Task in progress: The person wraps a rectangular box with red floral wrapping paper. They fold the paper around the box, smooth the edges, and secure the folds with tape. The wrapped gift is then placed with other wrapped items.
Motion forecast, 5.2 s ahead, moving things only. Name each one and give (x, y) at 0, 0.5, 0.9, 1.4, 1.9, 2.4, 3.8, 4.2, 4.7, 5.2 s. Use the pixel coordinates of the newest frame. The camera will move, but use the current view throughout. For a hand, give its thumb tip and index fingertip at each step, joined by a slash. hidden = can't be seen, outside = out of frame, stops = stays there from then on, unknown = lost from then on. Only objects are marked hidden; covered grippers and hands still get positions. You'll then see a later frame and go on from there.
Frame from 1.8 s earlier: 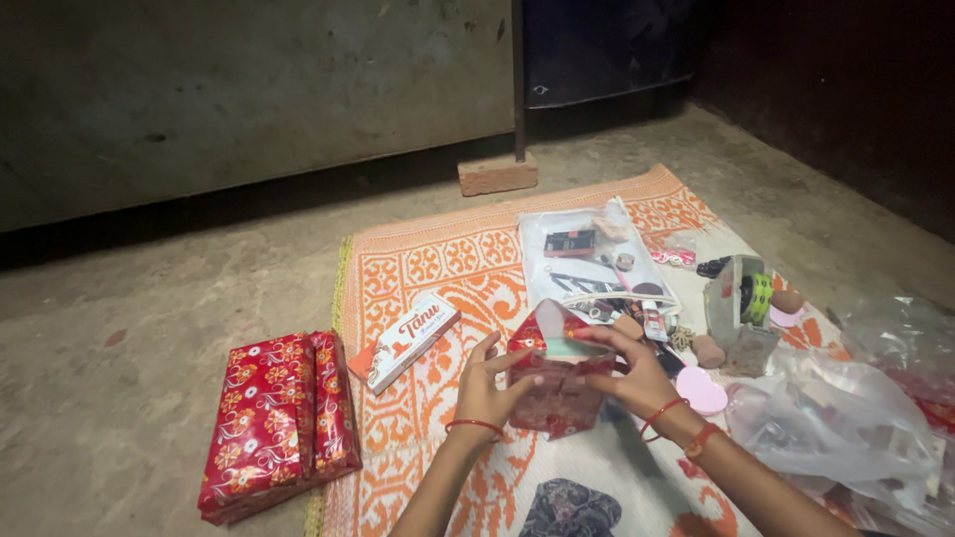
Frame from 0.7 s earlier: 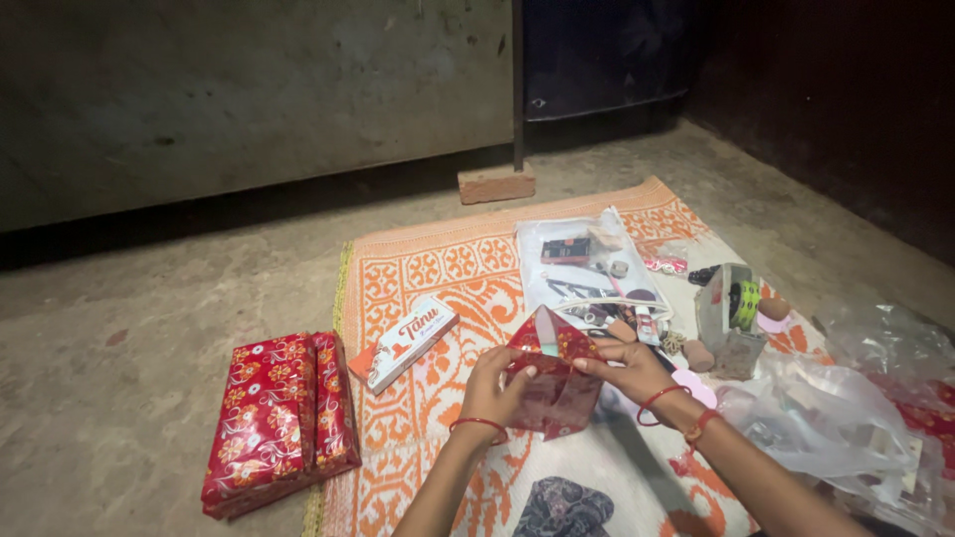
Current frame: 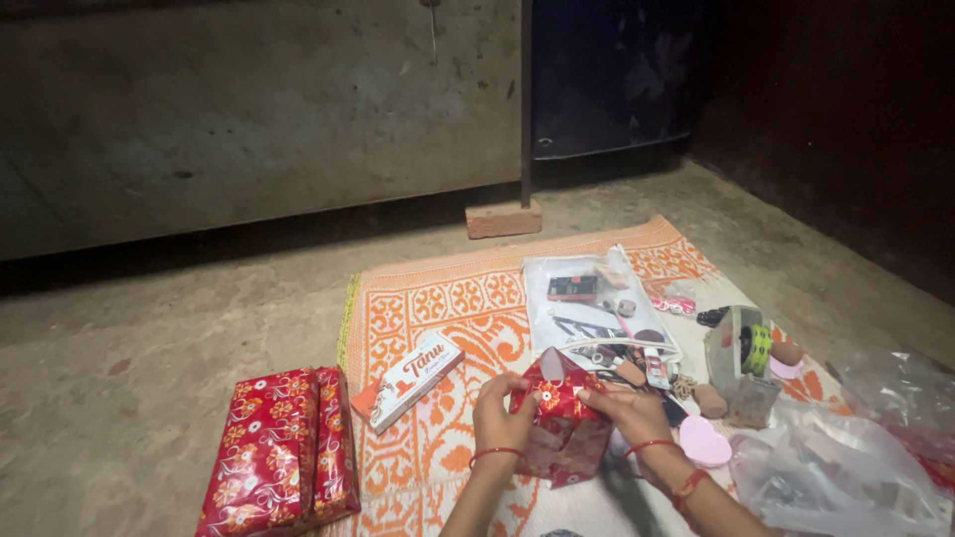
left hand: (537, 395)/(522, 386) (544, 402)/(527, 368) (548, 402)/(518, 372) (560, 430)/(541, 398) (555, 413)/(537, 399) (567, 414)/(539, 390) (575, 407)/(553, 398) (576, 412)/(559, 402) stops
right hand: (586, 395)/(578, 402) (586, 403)/(603, 390) (589, 407)/(595, 401) (598, 413)/(586, 402) (618, 404)/(612, 398) (597, 392)/(587, 384) (603, 401)/(594, 395) (607, 392)/(598, 387) (598, 414)/(604, 386) (598, 402)/(588, 393)

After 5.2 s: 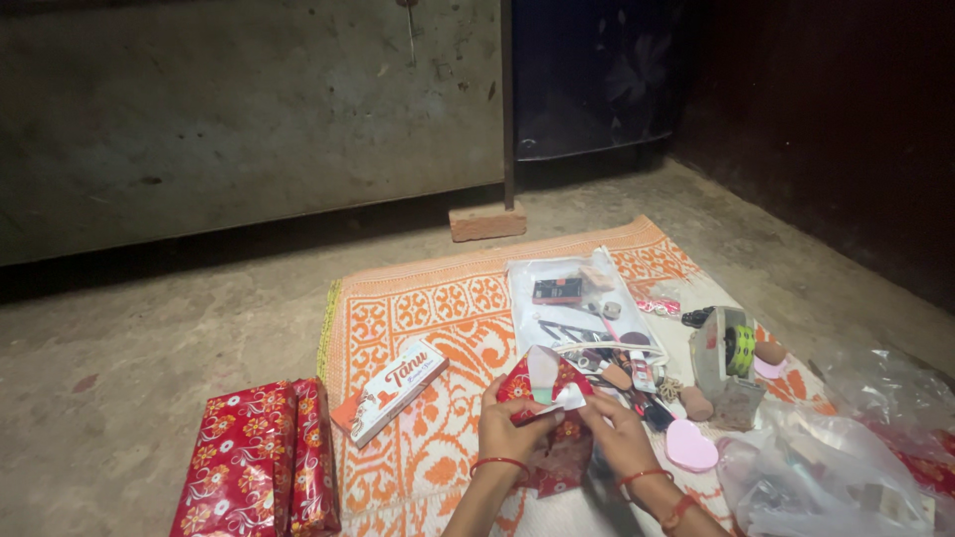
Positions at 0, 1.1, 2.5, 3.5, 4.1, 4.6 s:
left hand: (558, 419)/(546, 408) (530, 406)/(517, 401) (554, 437)/(524, 403) (557, 416)/(526, 397) (531, 424)/(532, 400) (539, 434)/(538, 405)
right hand: (584, 408)/(573, 399) (584, 382)/(577, 383) (572, 403)/(566, 394) (579, 422)/(567, 381) (573, 423)/(566, 408) (570, 432)/(565, 408)

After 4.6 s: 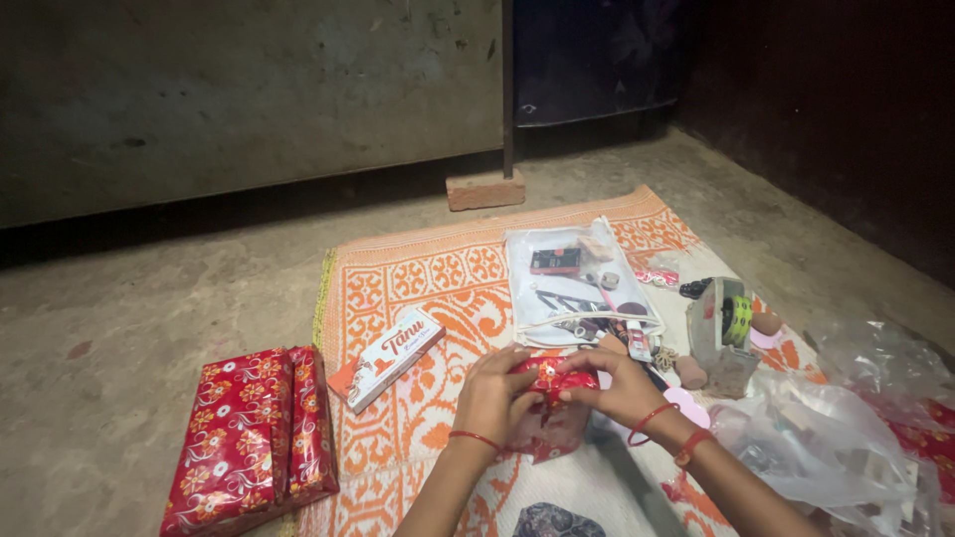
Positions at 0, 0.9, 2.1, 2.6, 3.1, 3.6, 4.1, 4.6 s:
box in red floral wrapping paper: (551, 404) (544, 401) (547, 381) stops
tape dispenser with yellow-green roll: (722, 334) (722, 334) (722, 334) (726, 330) (734, 334) stops
left hand: (537, 399)/(537, 371) (536, 374)/(533, 363) (534, 337)/(529, 334) (533, 333)/(526, 329) (530, 334)/(525, 330) (531, 338)/(526, 332) stops
right hand: (568, 397)/(563, 374) (561, 379)/(558, 362) (754, 358)/(771, 359) (758, 356)/(758, 372) (769, 351)/(762, 345) (765, 357)/(772, 347) (754, 384)/(758, 388) (744, 387)/(744, 392)

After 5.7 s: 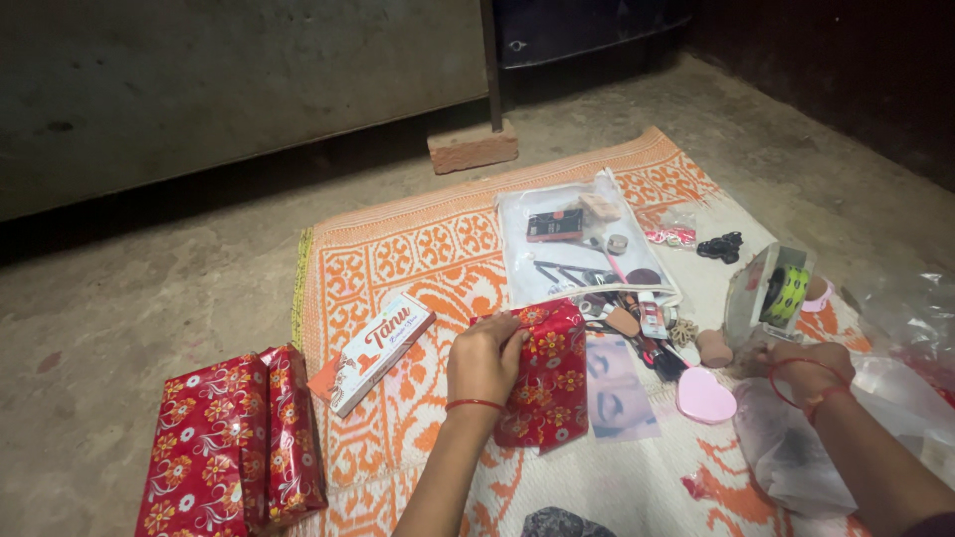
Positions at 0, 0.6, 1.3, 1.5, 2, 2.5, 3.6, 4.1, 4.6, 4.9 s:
left hand: (522, 332)/(517, 322) (523, 332)/(515, 322) (521, 331)/(514, 324) (521, 331)/(514, 322) (518, 344)/(514, 333) (516, 351)/(515, 337) (529, 360)/(518, 341) (536, 365)/(521, 346) (540, 377)/(525, 336) (539, 373)/(527, 356)
right hand: (772, 346)/(777, 360) (773, 356)/(794, 368) (777, 388)/(792, 398) (732, 359)/(746, 365) (568, 322)/(564, 324) (538, 336)/(542, 340) (535, 348)/(543, 333) (540, 341)/(589, 277) (547, 341)/(574, 301) (543, 340)/(566, 305)

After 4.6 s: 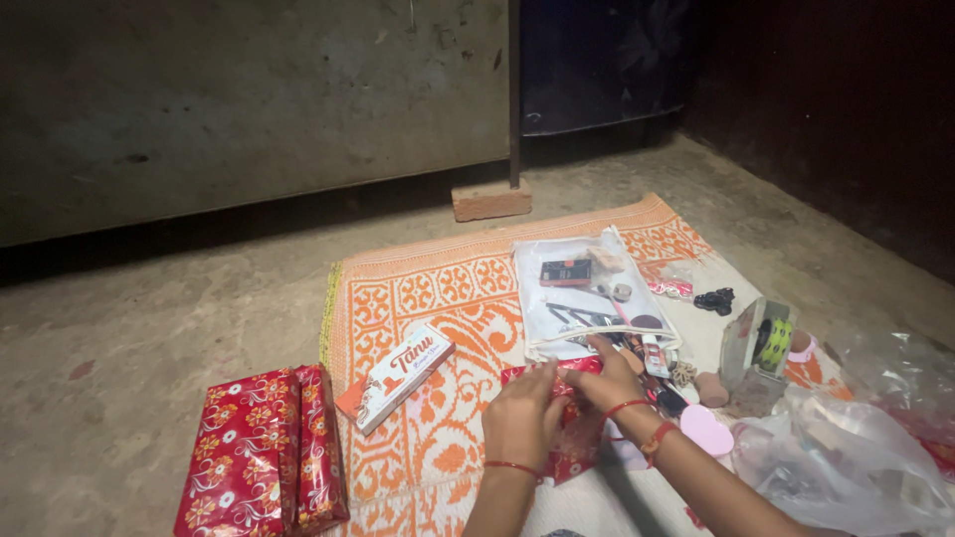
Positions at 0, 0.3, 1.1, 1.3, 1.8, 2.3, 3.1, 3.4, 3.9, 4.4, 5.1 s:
box in red floral wrapping paper: (566, 418) (565, 418) (571, 425) (552, 413) (547, 367) (559, 400) (551, 403) (550, 411) (559, 414) (559, 423) (562, 439)
left hand: (564, 403)/(551, 365) (563, 400)/(552, 384) (596, 416)/(565, 375) (577, 399)/(541, 365) (478, 352)/(482, 355) (474, 393)/(446, 374) (533, 393)/(509, 359) (515, 403)/(501, 374) (518, 422)/(516, 383) (513, 436)/(520, 402) (530, 447)/(523, 446)
right hand: (566, 375)/(590, 342) (563, 374)/(583, 345) (621, 364)/(595, 383) (608, 418)/(586, 458) (591, 383)/(571, 391) (578, 398)/(583, 371) (570, 412)/(570, 376) (569, 413)/(576, 372) (594, 434)/(607, 391) (599, 444)/(595, 406) (601, 452)/(602, 445)

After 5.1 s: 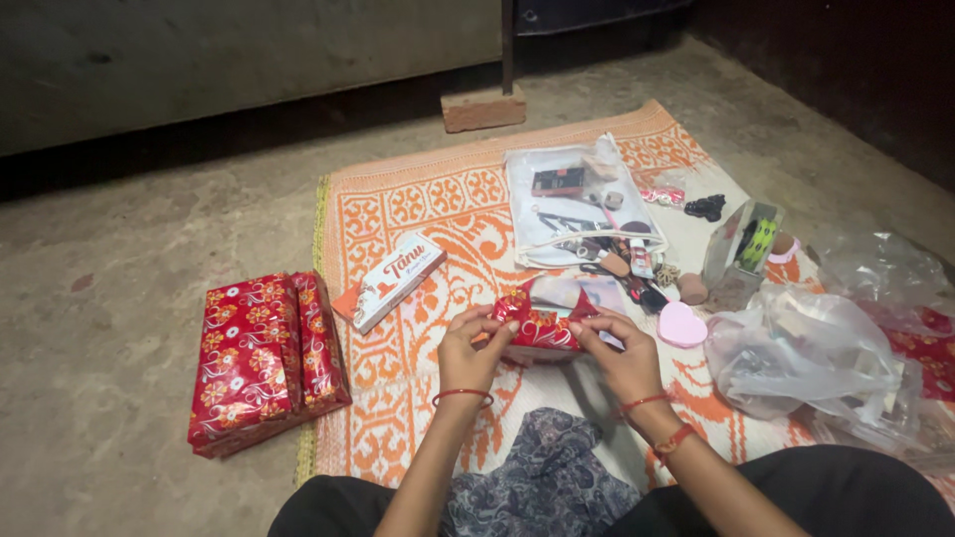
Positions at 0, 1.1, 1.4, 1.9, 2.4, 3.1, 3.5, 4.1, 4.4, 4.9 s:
box in red floral wrapping paper: (542, 322) (550, 320) (546, 326) (545, 325) (543, 327) (542, 315) (536, 310) (533, 307) (533, 300) (539, 302)
left hand: (512, 328)/(505, 330) (524, 320)/(516, 293) (522, 315)/(522, 294) (517, 316)/(529, 306) (525, 324)/(527, 313) (532, 319)/(524, 297) (528, 307)/(515, 287) (522, 304)/(512, 287) (521, 293)/(511, 281) (527, 298)/(516, 282)
right hand: (578, 332)/(579, 327) (577, 318)/(580, 293) (580, 320)/(570, 299) (582, 319)/(570, 306) (578, 317)/(566, 306) (580, 297)/(565, 296) (570, 316)/(561, 283) (693, 281)/(710, 251) (743, 287)/(769, 272) (746, 267)/(771, 300)

